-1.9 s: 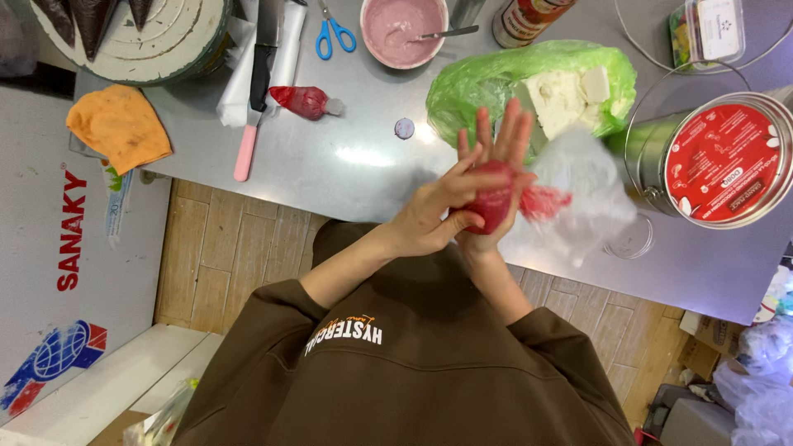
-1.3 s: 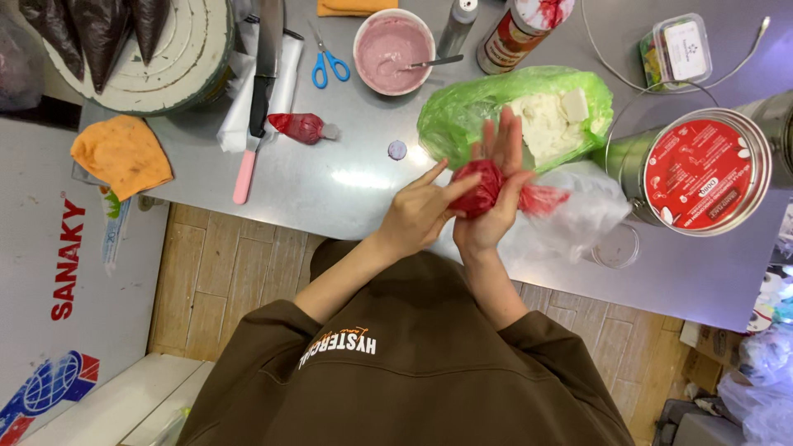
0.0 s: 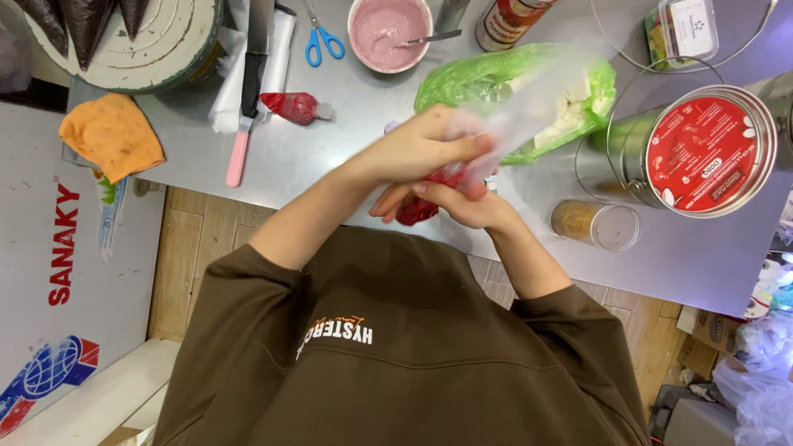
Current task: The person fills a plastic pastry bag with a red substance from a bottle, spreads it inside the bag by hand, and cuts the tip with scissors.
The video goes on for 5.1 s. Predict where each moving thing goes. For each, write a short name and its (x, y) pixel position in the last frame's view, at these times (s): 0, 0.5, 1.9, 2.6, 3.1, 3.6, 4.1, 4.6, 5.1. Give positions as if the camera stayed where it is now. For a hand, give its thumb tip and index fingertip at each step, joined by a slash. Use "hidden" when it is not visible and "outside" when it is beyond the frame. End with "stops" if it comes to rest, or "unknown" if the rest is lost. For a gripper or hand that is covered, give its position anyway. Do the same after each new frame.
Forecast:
large red piping bag: (428, 202) (415, 240) (451, 158) (477, 144) (437, 202) (435, 163) (458, 192) (379, 197) (421, 173)
left hand: (498, 142)/(499, 154) (537, 61)/(532, 99) (515, 49)/(517, 89) (457, 134)/(478, 29) (422, 164)/(417, 155) (428, 186)/(424, 177) (405, 222)/(399, 247) (431, 211)/(433, 227) (431, 125)/(428, 115)
right hand: (419, 189)/(397, 201) (402, 224)/(357, 229) (426, 183)/(398, 191) (475, 153)/(468, 186) (421, 233)/(436, 218) (440, 187)/(449, 180) (448, 204)/(442, 193) (417, 203)/(403, 191) (436, 162)/(447, 150)

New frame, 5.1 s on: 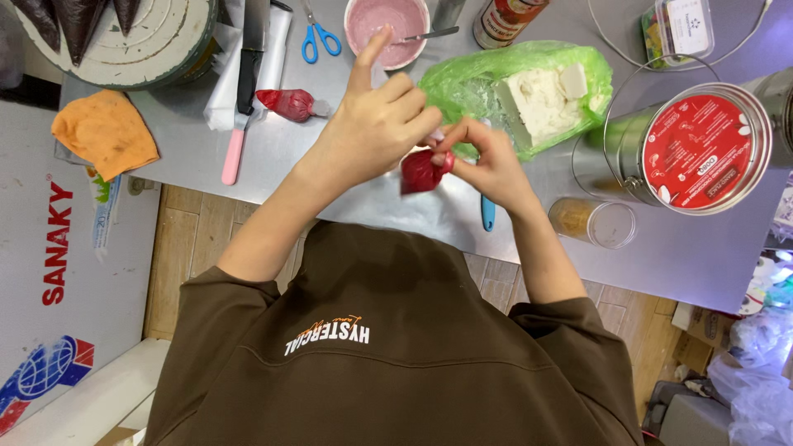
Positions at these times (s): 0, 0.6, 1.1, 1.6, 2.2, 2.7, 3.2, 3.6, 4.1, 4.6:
large red piping bag: (420, 171) (430, 143) (441, 145) (447, 151) (433, 146) (420, 189) (436, 187) (436, 190) (455, 191) (441, 195)
left hand: (430, 123)/(428, 112) (441, 160)/(439, 147) (437, 151)/(435, 143) (435, 140)/(429, 135) (433, 144)/(427, 128) (424, 175)/(434, 163) (432, 179)/(443, 171) (429, 190)/(440, 170) (427, 207)/(452, 169) (429, 190)/(429, 175)
right hand: (435, 161)/(446, 149) (446, 151)/(447, 141) (447, 145)/(452, 139) (453, 148)/(482, 130) (441, 158)/(462, 147) (441, 186)/(447, 158) (436, 183)/(447, 168) (449, 188)/(454, 171) (451, 180)/(470, 167) (448, 220)/(451, 180)

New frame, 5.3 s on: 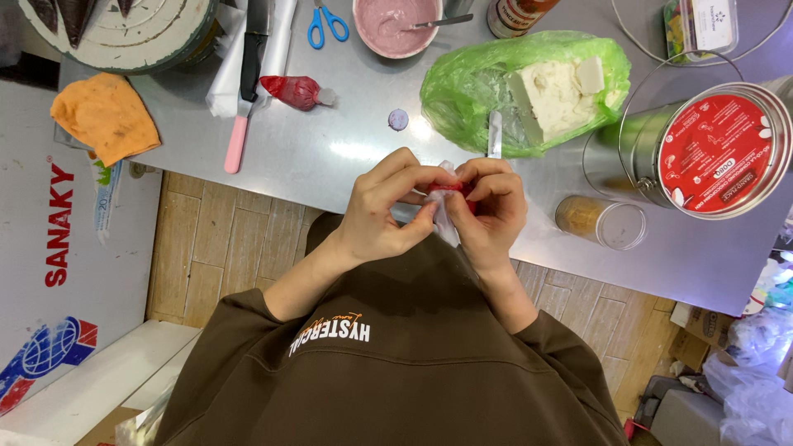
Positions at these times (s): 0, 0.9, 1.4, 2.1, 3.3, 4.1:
large red piping bag: (446, 192) (416, 232) (424, 208) (397, 200) (374, 220) (264, 168)
left hand: (431, 201)/(449, 175) (431, 204)/(430, 199) (455, 217)/(435, 204) (427, 162)/(418, 161) (401, 225)/(399, 207) (263, 146)/(265, 139)
right hand: (451, 190)/(478, 192) (450, 231)/(474, 167) (483, 175)/(498, 170) (457, 157)/(497, 110) (506, 222)/(498, 127) (324, 42)/(330, 21)

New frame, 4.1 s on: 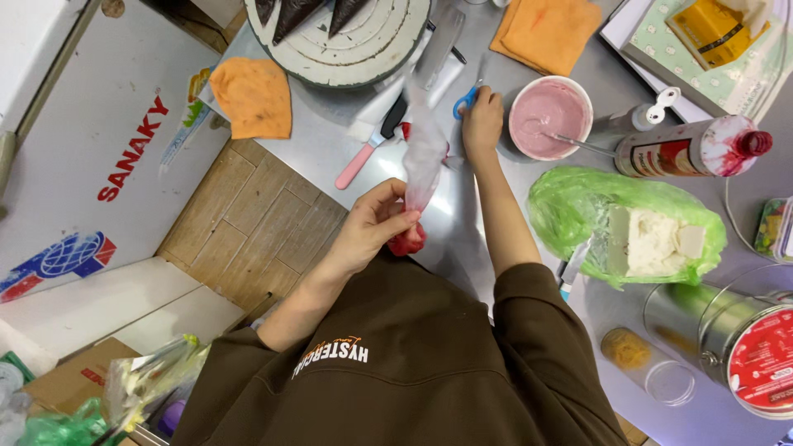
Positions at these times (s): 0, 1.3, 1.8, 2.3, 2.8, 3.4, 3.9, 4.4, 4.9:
large red piping bag: (408, 230) (490, 289) (483, 311) (466, 312) (488, 319) (590, 333) (610, 347) (650, 345) (641, 354)
blue-handled scissors: (472, 94) (571, 351) (562, 356) (569, 372) (577, 352) (546, 325) outside stops
left hand: (417, 213)/(418, 205) (524, 282)/(508, 294) (522, 313)/(506, 321) (514, 324)/(485, 319) (540, 302)/(526, 316) (612, 332)/(639, 302) (665, 366)/(764, 357) (584, 344)/(593, 337) (608, 360)/(632, 332)
right hand: (463, 104)/(478, 91) (536, 351)/(533, 296) (520, 346)/(528, 306) (534, 364)/(528, 320) (534, 342)/(543, 293) (532, 292)/(518, 264) (633, 291)/(604, 277) (739, 343)/(691, 350) (709, 352)/(668, 341)

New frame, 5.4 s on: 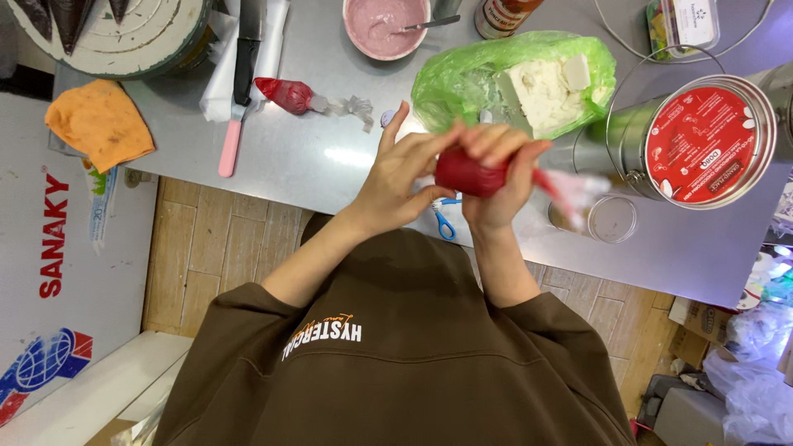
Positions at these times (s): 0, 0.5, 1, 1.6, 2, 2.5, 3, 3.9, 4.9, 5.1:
large red piping bag: (472, 171) (451, 144) (458, 151) (464, 184) (450, 166) (441, 156) (489, 152) (469, 170) (462, 191) (464, 189)
left hand: (457, 202)/(452, 133) (410, 145)/(408, 124) (441, 168)/(433, 125) (437, 222)/(438, 128) (409, 189)/(436, 112) (418, 162)/(417, 119) (414, 176)/(411, 163) (441, 198)/(422, 185) (447, 228)/(447, 217) (442, 219)/(461, 202)
right hand: (551, 147)/(493, 163) (468, 153)/(478, 120) (517, 169)/(482, 143) (535, 170)/(505, 68) (472, 161)/(463, 106) (478, 146)/(447, 117) (591, 119)/(545, 141) (559, 140)/(512, 156) (512, 195)/(482, 163) (511, 201)/(482, 172)

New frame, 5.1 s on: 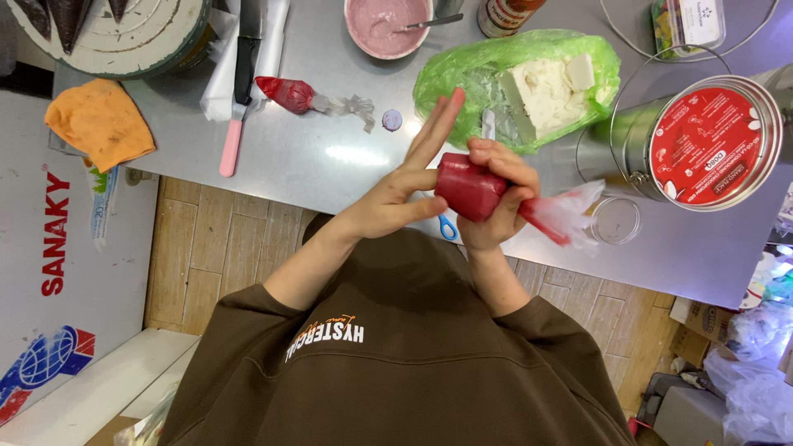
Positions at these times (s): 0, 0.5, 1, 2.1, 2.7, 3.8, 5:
large red piping bag: (472, 187) (463, 176) (311, 85) outside outside stops
small red piping bag: (290, 94) (290, 94) (290, 94) (290, 94) (322, 94) (239, 76) (269, 101)
left hand: (450, 218)/(469, 200) (449, 211)/(447, 189) (361, 133)/(357, 102) (228, 50)/outside (314, 105)/(327, 86) (150, 53)/outside (258, 57)/outside
right hand: (520, 200)/(491, 170) (562, 157)/(520, 156) (435, 92)/(434, 65) (327, 111)/(324, 117) (366, 92)/(353, 75) (292, 132)/(319, 36) (326, 124)/(316, 41)

